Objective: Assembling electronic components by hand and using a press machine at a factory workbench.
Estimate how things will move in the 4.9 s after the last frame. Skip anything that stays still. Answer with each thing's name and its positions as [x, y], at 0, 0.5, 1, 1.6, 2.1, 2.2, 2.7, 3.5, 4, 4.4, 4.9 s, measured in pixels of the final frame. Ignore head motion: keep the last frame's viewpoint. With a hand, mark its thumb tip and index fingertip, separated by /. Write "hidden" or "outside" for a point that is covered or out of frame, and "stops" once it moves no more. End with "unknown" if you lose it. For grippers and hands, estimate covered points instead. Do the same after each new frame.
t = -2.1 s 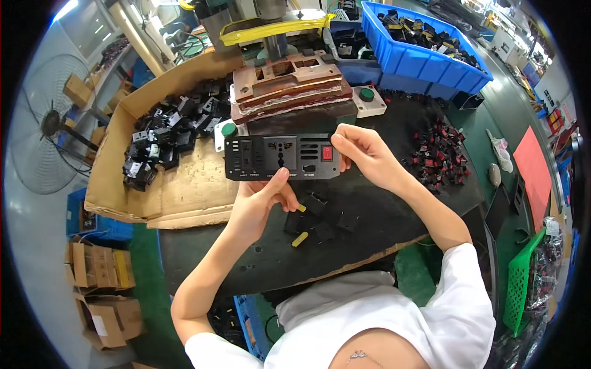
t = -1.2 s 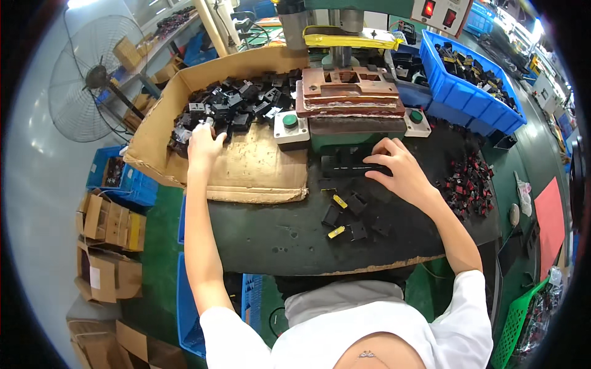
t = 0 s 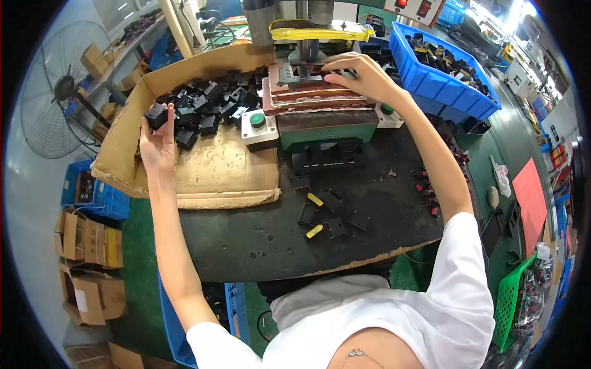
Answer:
black power socket module: [157, 115] [232, 89] [313, 68] [310, 69] [311, 70] [317, 69] stops
small black USB module: [334, 196] [334, 196] [334, 196] [334, 196] [334, 196] [334, 196] [331, 192] [338, 152] [295, 84] [285, 64] [282, 67]
left hand: [141, 117]/[157, 106] [229, 97]/[225, 77] [309, 72]/[308, 58] [304, 74]/[303, 65] [306, 75]/[308, 65] [315, 78]/[318, 63] [313, 192]/[336, 188] [332, 166]/[349, 142] [290, 81]/[296, 71] [281, 67]/[285, 54] [280, 73]/[283, 58]
right hand: [330, 78]/[327, 69] [419, 107]/[414, 106] [412, 113]/[412, 110] [432, 108]/[433, 106] [424, 146]/[421, 140] [425, 147]/[423, 142] [424, 148]/[423, 145] [406, 147]/[401, 142] [404, 190]/[407, 178] stops

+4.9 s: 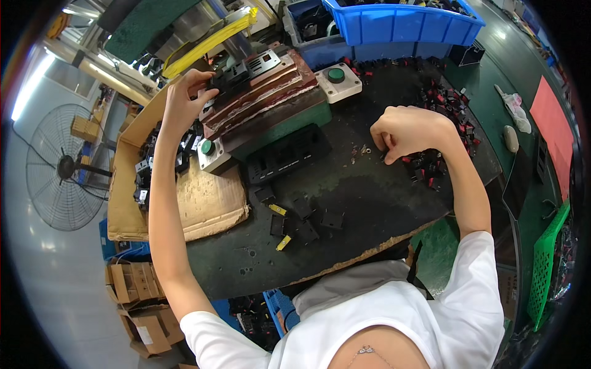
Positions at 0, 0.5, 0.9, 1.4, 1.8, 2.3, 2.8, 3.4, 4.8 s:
red rocker switch: [386, 149] [384, 148] [356, 142] [348, 135] [336, 125] [284, 50] [276, 49] [278, 52] hidden
left hand: [214, 90]/[211, 74] [215, 88]/[214, 79] [213, 90]/[212, 81] [204, 149]/[197, 141] [217, 159]/[209, 151] [225, 161]/[212, 149] [225, 161]/[213, 148] [220, 160]/[210, 146] [213, 158]/[199, 143]
right hand: [393, 165]/[390, 149] [392, 161]/[389, 142] [366, 150]/[363, 135] [354, 150]/[337, 135] [344, 141]/[327, 116] [287, 57]/[283, 45] [282, 53]/[270, 41] [281, 51]/[277, 47] [348, 77]/[356, 77]

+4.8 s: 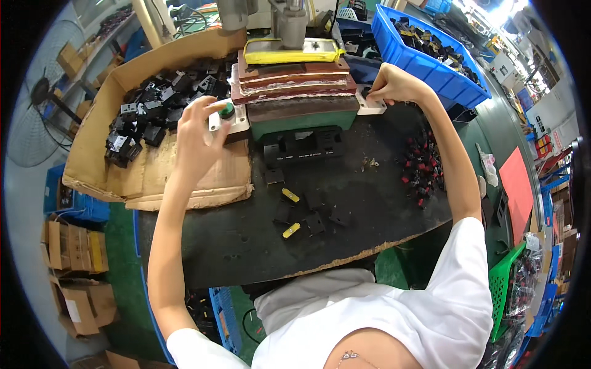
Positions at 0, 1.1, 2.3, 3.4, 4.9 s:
black slotted faceplate: hidden [286, 52] [293, 150] [285, 133] [279, 139]
black power socket module: hidden [288, 49] [298, 138] [291, 126] [297, 138]
small black USB module: hidden [269, 51] [278, 148] [253, 135] [275, 132]
red rocker switch: hidden hidden hidden [335, 123] [318, 141]
left hand: [224, 123]/[216, 102] [219, 115]/[210, 94] [280, 161]/[268, 160] [261, 150]/[259, 149] [289, 173]/[273, 159]
right hand: [372, 99]/[377, 101] [290, 63]/[283, 41] [303, 159]/[309, 143] [329, 134]/[335, 112] [318, 143]/[312, 125]

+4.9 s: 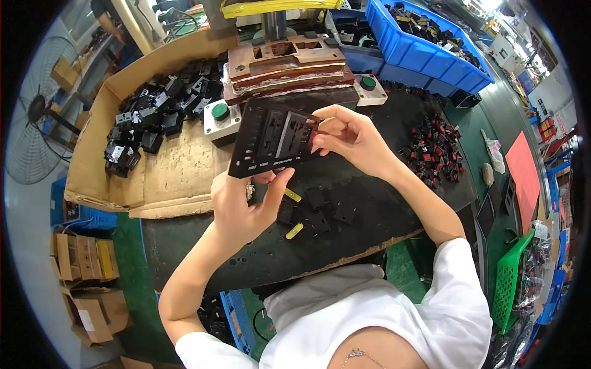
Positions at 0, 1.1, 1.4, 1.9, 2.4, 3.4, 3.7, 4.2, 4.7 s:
black slotted faceplate: [275, 138] [283, 196] [272, 179] [273, 172] [259, 127] [281, 125] [294, 123] [259, 149] [176, 163]
black power socket module: [294, 137] [289, 162] [286, 146] [287, 146] [271, 132] [290, 110] [297, 120] [262, 147] [173, 163]
small black USB module: [271, 132] [269, 189] [268, 162] [268, 159] [237, 119] [257, 118] [258, 113] [222, 144] hidden
red rocker switch: [316, 138] [303, 152] [303, 158] [304, 167] [312, 150] [338, 120] [344, 125] [313, 153] [249, 135]
left hand: [288, 174]/[270, 161] [281, 183]/[288, 166] [288, 174]/[298, 162] [290, 175]/[296, 165] [290, 162]/[289, 158] [247, 146]/[237, 139] [245, 143]/[244, 131] [284, 160]/[291, 167] [192, 183]/[218, 167]
right hand: [317, 139]/[310, 121] [317, 157]/[316, 146] [314, 162]/[321, 153] [312, 166]/[326, 156] [318, 145]/[319, 137] [344, 118]/[345, 111] [338, 112]/[331, 117] [322, 130]/[307, 137] [315, 148]/[317, 135]

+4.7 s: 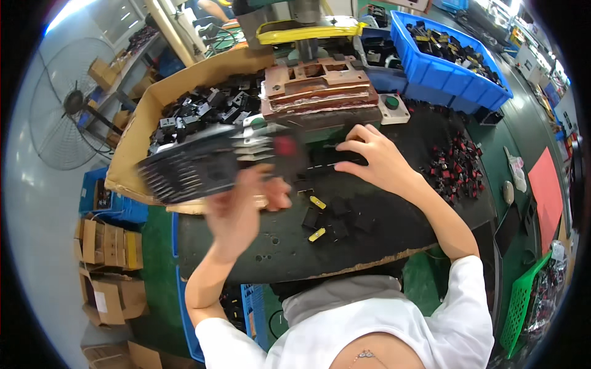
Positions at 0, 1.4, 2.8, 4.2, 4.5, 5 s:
black slotted faceplate: [332, 159] [309, 74] [319, 71] stops
black power socket module: hidden [168, 137] [297, 60] [314, 69] stops
left hand: [234, 181]/[257, 171] [169, 144]/[168, 133] [292, 70]/[296, 48] [311, 71]/[311, 57] [312, 73]/[313, 59] [349, 177]/[340, 162]
right hand: [344, 162]/[346, 150] [321, 81]/[325, 70] [455, 143]/[451, 133] [443, 106]/[434, 98] [441, 109]/[433, 97] [443, 104]/[431, 97]

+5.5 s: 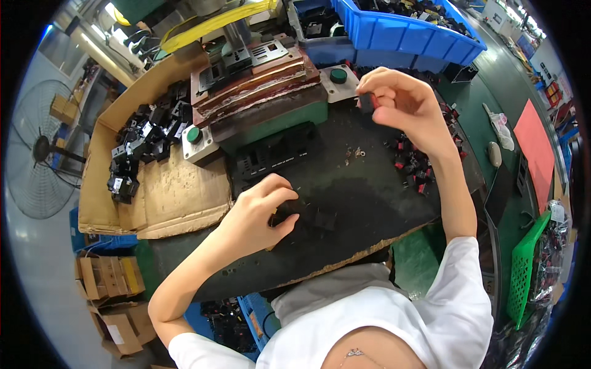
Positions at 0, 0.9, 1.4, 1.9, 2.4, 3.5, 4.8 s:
black slotted faceplate: [241, 63] [241, 63] [241, 63] [241, 63] [241, 63] hidden [261, 154]
black power socket module: [237, 60] [237, 60] [237, 60] [237, 60] [237, 60] hidden [259, 150]
small black USB module: [288, 208] [212, 66] [212, 68] [214, 69] [220, 70] hidden [230, 159]
red rocker switch: [368, 102] [276, 44] [273, 45] [273, 45] [277, 44] hidden hidden
left hand: [291, 216]/[294, 197] [212, 63]/[209, 53] [215, 64]/[212, 56] [216, 69]/[215, 60] [197, 75]/[194, 66] [186, 143]/[185, 131] [242, 175]/[240, 173]
right hand: [371, 120]/[362, 92] [277, 41]/[276, 35] [272, 46]/[277, 38] [273, 46]/[277, 40] [288, 27]/[291, 21] [352, 81]/[349, 74] [268, 163]/[236, 134]

